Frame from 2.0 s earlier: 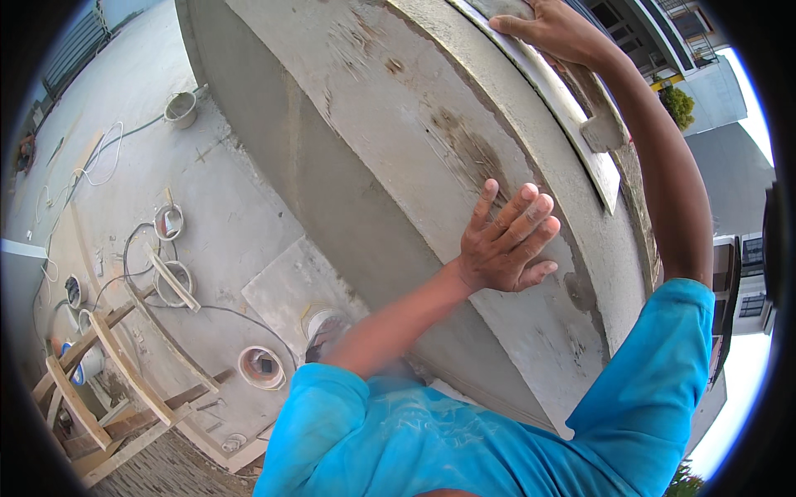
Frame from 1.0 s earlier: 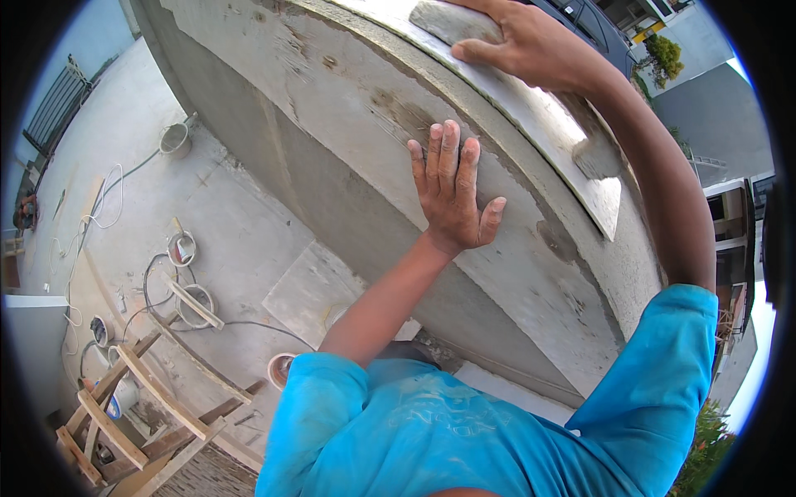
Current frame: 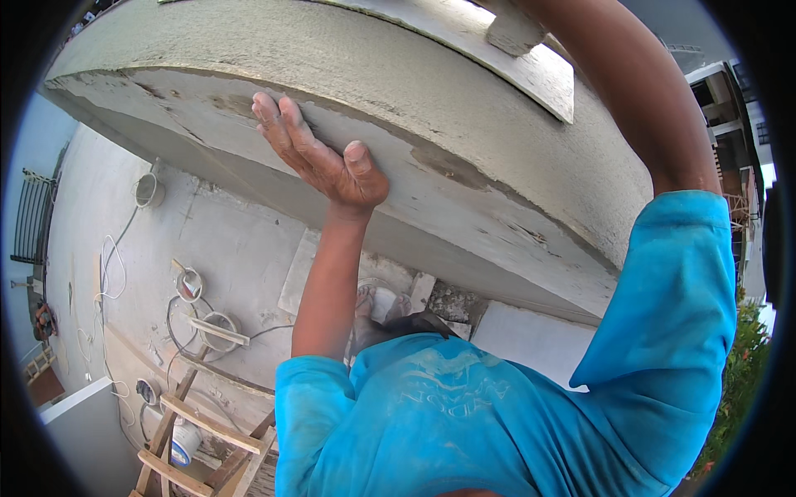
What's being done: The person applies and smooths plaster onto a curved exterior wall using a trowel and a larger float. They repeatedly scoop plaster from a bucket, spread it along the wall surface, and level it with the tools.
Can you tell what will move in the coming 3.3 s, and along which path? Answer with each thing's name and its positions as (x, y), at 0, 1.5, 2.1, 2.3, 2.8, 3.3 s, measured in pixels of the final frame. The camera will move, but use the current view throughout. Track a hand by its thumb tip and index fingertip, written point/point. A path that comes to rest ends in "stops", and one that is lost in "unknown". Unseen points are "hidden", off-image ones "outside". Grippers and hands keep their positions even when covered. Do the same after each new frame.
long white plastering float: (435, 22) (616, 205) (620, 236) (639, 250) (590, 136) (654, 215)
left hand: (356, 149)/(281, 99) (331, 142)/(257, 102) (313, 128)/(248, 93) (309, 127)/(248, 92) (305, 130)/(250, 94) (463, 198)/(426, 141)
right hand: outside (649, 268)/(657, 224) (633, 264)/(642, 217) (664, 294)/(675, 263) (564, 144)/(566, 99) (656, 239)/(667, 207)

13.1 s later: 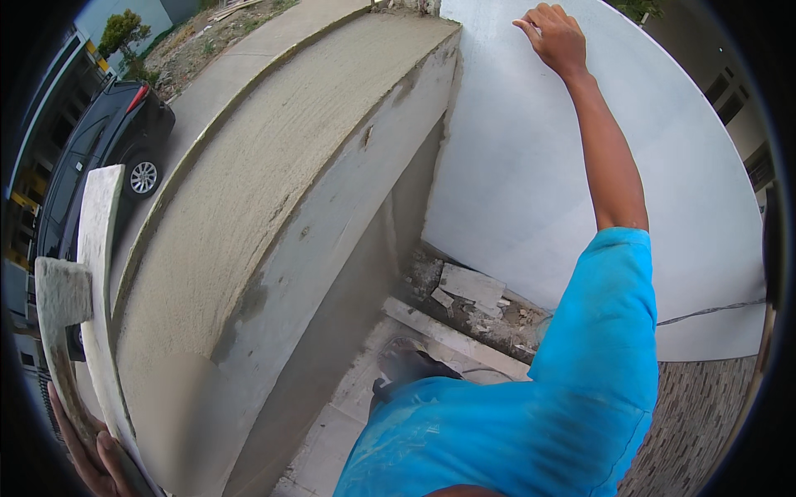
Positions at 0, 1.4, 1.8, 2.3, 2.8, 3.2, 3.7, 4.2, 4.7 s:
long white plastering float: hidden (347, 100) (312, 145) (214, 247) (249, 154) (165, 254) (143, 312) (193, 338) outside
right hand: (525, 27)/(524, 15) (570, 53)/(578, 54) (579, 50)/(585, 51) (582, 51)/(587, 51) (586, 46)/(591, 45) (587, 47)/(592, 46) (572, 44)/(582, 45) (562, 44)/(572, 38) (505, 142)/(513, 138)

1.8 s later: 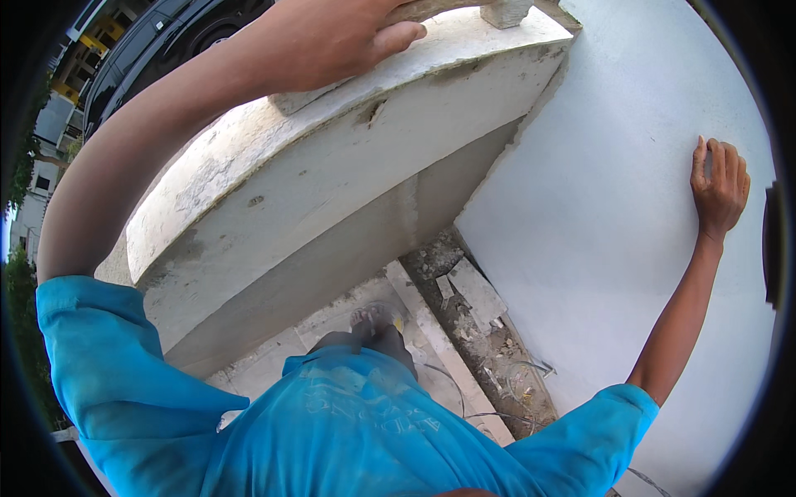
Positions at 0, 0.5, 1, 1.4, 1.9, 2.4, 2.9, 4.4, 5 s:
long white plastering float: (317, 97) (183, 176) (258, 83) (157, 157) (126, 203) (145, 252) (105, 401) (347, 463) (357, 452)
left hand: (400, 32)/outside (134, 211)/(138, 148) (317, 15)/outside (126, 177)/(124, 133) (108, 219)/(100, 184) (139, 233)/(126, 183) (112, 422)/(97, 412) (354, 462)/(350, 466) (362, 451)/(360, 456)
right hand: (706, 139)/(712, 144) (708, 142)/(713, 146) (713, 138)/(719, 141) (714, 140)/(719, 143) (700, 126)/(710, 134) (689, 118)/(703, 119) (574, 183)/(586, 183) (350, 248)/(350, 249) (358, 243)/(360, 244)

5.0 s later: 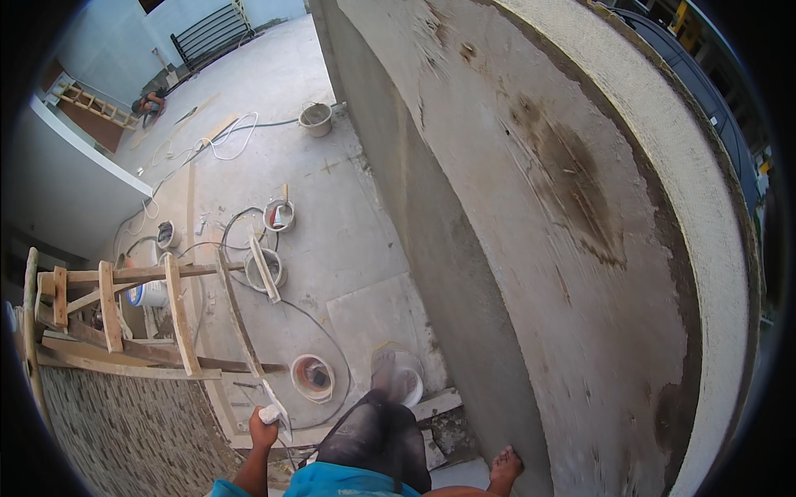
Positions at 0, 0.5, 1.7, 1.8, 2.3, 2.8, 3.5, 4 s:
long white plastering float: (275, 410) (283, 414) (291, 422) (290, 420) (290, 420) (291, 410) (278, 432) (261, 408)
left hand: (277, 417)/(270, 416) (286, 422)/(277, 421) (289, 421)/(289, 416) (284, 419)/(288, 416) (300, 428)/(291, 423) (300, 423)/(288, 417) (288, 437)/(273, 430) (269, 410)/(255, 408)
right hand: (514, 451)/(512, 448) (513, 451)/(510, 451) (512, 457)/(507, 451) (513, 455)/(508, 451) (513, 452)/(506, 450) (516, 423)/(511, 421) (530, 431)/(527, 428) (530, 434)/(526, 430)

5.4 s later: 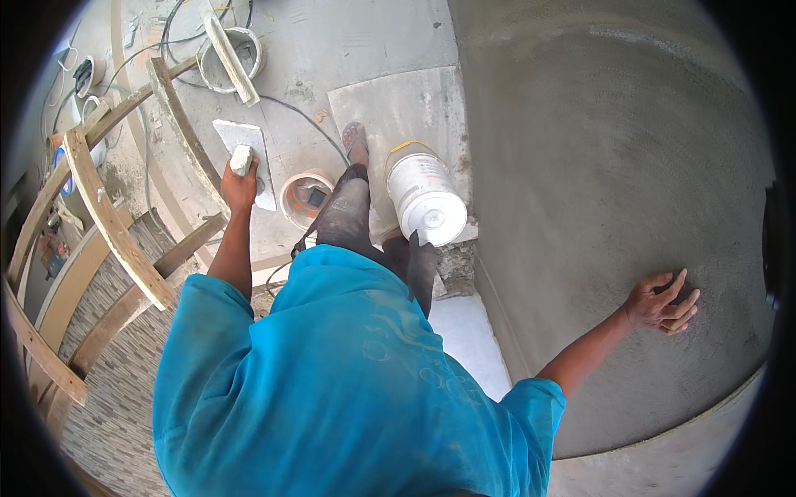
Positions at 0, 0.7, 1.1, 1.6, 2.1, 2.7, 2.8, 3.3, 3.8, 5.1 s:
long white plastering float: (245, 162) (225, 118) (203, 137) (179, 38) outside outside outside (193, 30) (223, 42) outside
left hand: (256, 158)/(244, 155) (235, 115)/(220, 114) (210, 127)/(196, 129) (181, 33)/(169, 47) (143, 24)/(161, 31) (142, 21)/(163, 19) (139, 27)/(162, 25) (155, 53)/(174, 61) (205, 40)/(206, 58) outside

